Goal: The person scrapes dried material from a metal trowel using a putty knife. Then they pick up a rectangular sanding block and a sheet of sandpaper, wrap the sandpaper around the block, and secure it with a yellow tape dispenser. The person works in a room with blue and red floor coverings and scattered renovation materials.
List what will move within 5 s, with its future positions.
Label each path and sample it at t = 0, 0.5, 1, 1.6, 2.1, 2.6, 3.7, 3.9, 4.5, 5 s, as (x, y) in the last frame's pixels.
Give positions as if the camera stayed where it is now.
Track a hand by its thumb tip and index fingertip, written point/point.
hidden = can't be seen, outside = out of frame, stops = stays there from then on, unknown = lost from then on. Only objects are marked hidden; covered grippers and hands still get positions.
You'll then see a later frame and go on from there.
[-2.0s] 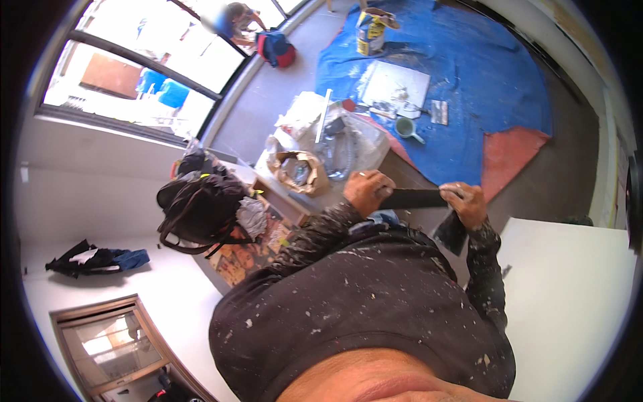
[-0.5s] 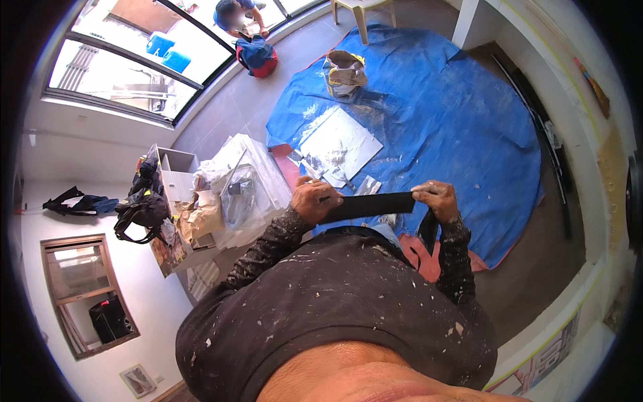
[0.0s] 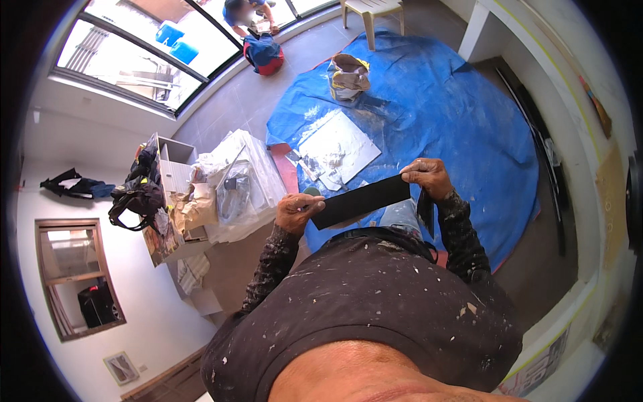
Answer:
black sandpaper strip with tan backing: (361, 202) (395, 158) (377, 180) (260, 330) (218, 340) (172, 320) (124, 286) (118, 274) (108, 258) (106, 256)
wide tan-backed sandpaper sheet: (361, 206) (396, 160) (379, 181) (262, 300) (211, 315) (165, 302) (122, 278) (115, 265) (107, 254) (108, 259)
plaster-stained metal scraper: (426, 213) (448, 134) (417, 153) (297, 242) (209, 266) (146, 290) (117, 275) (113, 267) (103, 247) (101, 244)
left hand: (321, 203)/(320, 199) (361, 187)/(356, 180) (354, 189)/(353, 188) (251, 334)/(252, 327) (208, 338)/(207, 332) (169, 324)/(167, 320) (118, 285)/(119, 283) (111, 273)/(112, 270) (104, 251)/(106, 249) (101, 248)/(102, 246)
right hand: (404, 174)/(402, 173) (416, 118)/(411, 118) (378, 151)/(372, 152) (289, 237)/(294, 228) (205, 259)/(204, 259) (143, 286)/(142, 283) (119, 279)/(118, 278) (114, 268)/(113, 265) (105, 250)/(104, 247) (104, 246)/(102, 244)

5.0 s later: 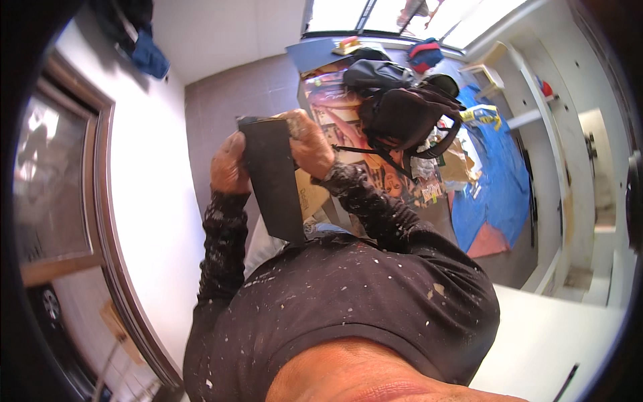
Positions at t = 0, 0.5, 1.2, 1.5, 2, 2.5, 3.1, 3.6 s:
black sandpaper strip with tan backing: (273, 179) (275, 139) (290, 70) (281, 62) (295, 63) (309, 69) (312, 67) (300, 66)
wide tan-backed sandpaper sheet: (309, 191) (309, 153) (306, 96) (293, 90) (296, 86) (338, 71) (310, 100) (296, 100)
plaster-stained metal scraper: (253, 121) (253, 85) (285, 31) (277, 25) (289, 31) (300, 42) (300, 46) hidden
left hand: (243, 138)/(254, 133) (246, 102)/(255, 102) (278, 50)/(282, 57) (272, 46)/(277, 53) (281, 52)/(285, 61) (292, 58)/(295, 68) (292, 61)/(293, 71) (278, 64)/(284, 70)
right hand: (282, 138)/(276, 122) (277, 96)/(277, 85) (306, 47)/(311, 41) (297, 38)/(304, 30) (305, 47)/(314, 38) (319, 56)/(328, 46) (317, 58)/(324, 50) (299, 60)/(308, 50)

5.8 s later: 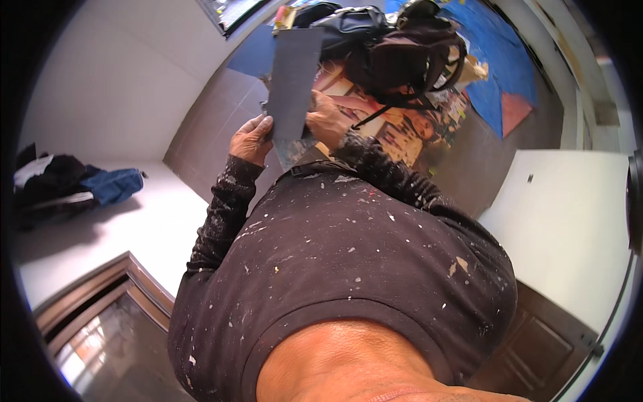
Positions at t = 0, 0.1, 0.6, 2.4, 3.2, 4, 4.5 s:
black sandpaper strip with tan backing: (293, 83) (291, 81) (310, 79) (280, 83) (281, 35) (479, 174) (543, 117)
yellow hand sander with red handle: (284, 17) (284, 17) (284, 17) outside (339, 57) (448, 101) (452, 87)
left hand: (268, 118)/(273, 114) (264, 118)/(269, 117) (276, 114)/(261, 102) (309, 108)/(305, 106) (277, 68)/(297, 61) (478, 192)/(490, 170) (503, 139)/(526, 154)
right hand: (292, 108)/(293, 99) (289, 105)/(290, 97) (300, 105)/(296, 99) outside (357, 79)/(342, 50) (477, 219)/(504, 194) (472, 214)/(515, 193)

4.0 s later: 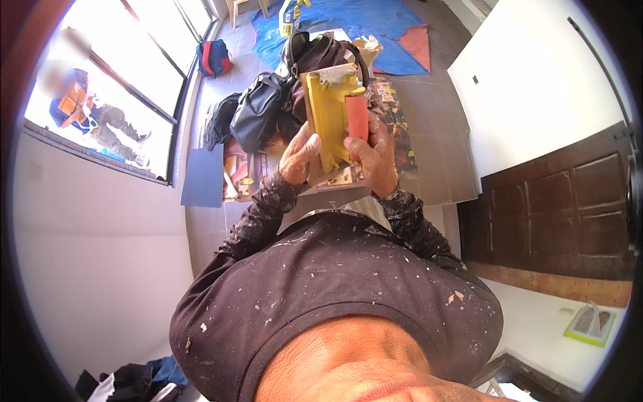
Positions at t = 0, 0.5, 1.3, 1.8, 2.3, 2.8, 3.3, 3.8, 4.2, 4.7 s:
black sandpaper strip with tan backing: (313, 126) (266, 78) (305, 76) (314, 89) (332, 67) (311, 65) (299, 76) (279, 92) (282, 86) (290, 80)
yellow hand sander with red handle: (337, 121) (290, 104) (310, 93) (317, 102) (323, 89) (310, 90) (299, 99) (330, 105) (361, 103) (368, 92)
left hand: (311, 132)/(331, 116) (246, 112)/(313, 86) (288, 113)/(313, 83) (292, 122)/(325, 101) (308, 85)/(319, 80) (298, 80)/(311, 71) (287, 99)/(310, 66) (271, 94)/(306, 77) (307, 93)/(307, 81) (312, 86)/(312, 78)
right hand: (350, 140)/(352, 110) (311, 141)/(319, 103) (331, 78)/(317, 98) (318, 85)/(315, 110) (335, 71)/(324, 84) (329, 71)/(318, 84) (309, 82)/(298, 100) (318, 114)/(323, 104) (338, 128)/(356, 113) (344, 117)/(366, 107)

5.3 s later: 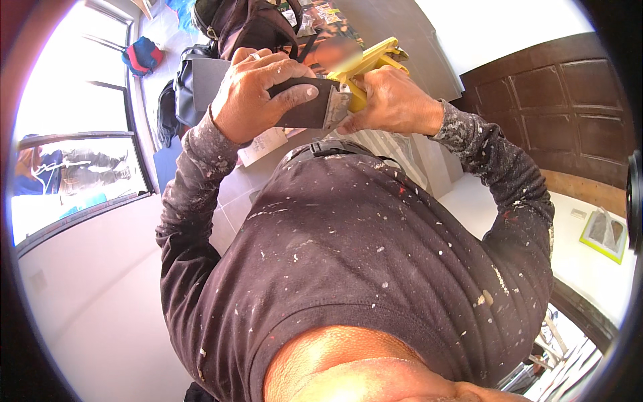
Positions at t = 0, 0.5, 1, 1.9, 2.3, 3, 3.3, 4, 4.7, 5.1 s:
black sandpaper strip with tan backing: (276, 95) (278, 110) (294, 88) (283, 82) (283, 77) (273, 72) (258, 18) (256, 11) (255, 68) (263, 91)
yellow hand sander with red handle: (362, 75) (352, 87) (356, 83) (352, 73) (352, 69) (345, 68) (356, 57) (332, 58) (331, 56) (327, 83)
left hand: (310, 95)/(307, 77) (308, 89)/(322, 71) (314, 60)/(329, 48) (315, 54)/(326, 35) (319, 51)/(328, 31) (305, 41)/(314, 16) (291, 66)/(281, 37) (248, 20)/(208, 16) (267, 104)/(293, 11) (277, 138)/(295, 27)
right hand: (350, 132)/(354, 95) (338, 135)/(354, 109) (361, 110)/(355, 95) (338, 116)/(333, 83) (338, 111)/(336, 78) (330, 116)/(328, 74) (336, 98)/(342, 64) (324, 47)/(323, 46) (318, 104)/(331, 63) (320, 139)/(321, 94)

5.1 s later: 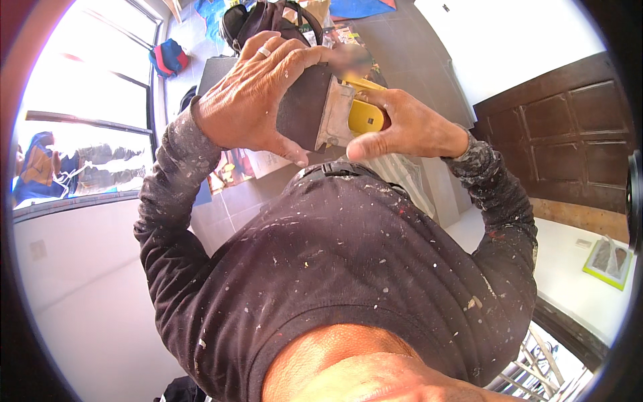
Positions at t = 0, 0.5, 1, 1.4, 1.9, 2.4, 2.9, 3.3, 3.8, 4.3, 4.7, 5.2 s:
black sandpaper strip with tan backing: (299, 109) (304, 119) (305, 119) (307, 117) (311, 121) (307, 90) (315, 75) (338, 145) (327, 143) (332, 110) (347, 96) (348, 28)
yellow hand sander with red handle: (359, 109) (361, 115) (361, 116) (361, 113) (363, 114) (365, 117) (349, 82) (307, 82) (288, 72) (299, 40) (307, 17) (242, 10)
left hand: (305, 155)/(336, 53) (314, 173)/(336, 73) (314, 169)/(336, 73) (318, 163)/(338, 70) (315, 166)/(340, 74) (308, 128)/(317, 47) (328, 93)/(354, 76) (289, 83)/(311, 70) (250, 82)/(276, 64) (276, 25)/(282, 7) (285, 6)/outside (210, 14)/outside
right hand: (351, 160)/(350, 118) (342, 168)/(359, 125) (343, 168)/(352, 123) (340, 164)/(354, 122) (342, 164)/(356, 126) (360, 142)/(354, 122) (346, 55)/(345, 67) (322, 64)/(314, 66) (323, 86)/(321, 74) (342, 66)/(329, 56) (354, 37)/(331, 30) (325, 32)/(312, 15)

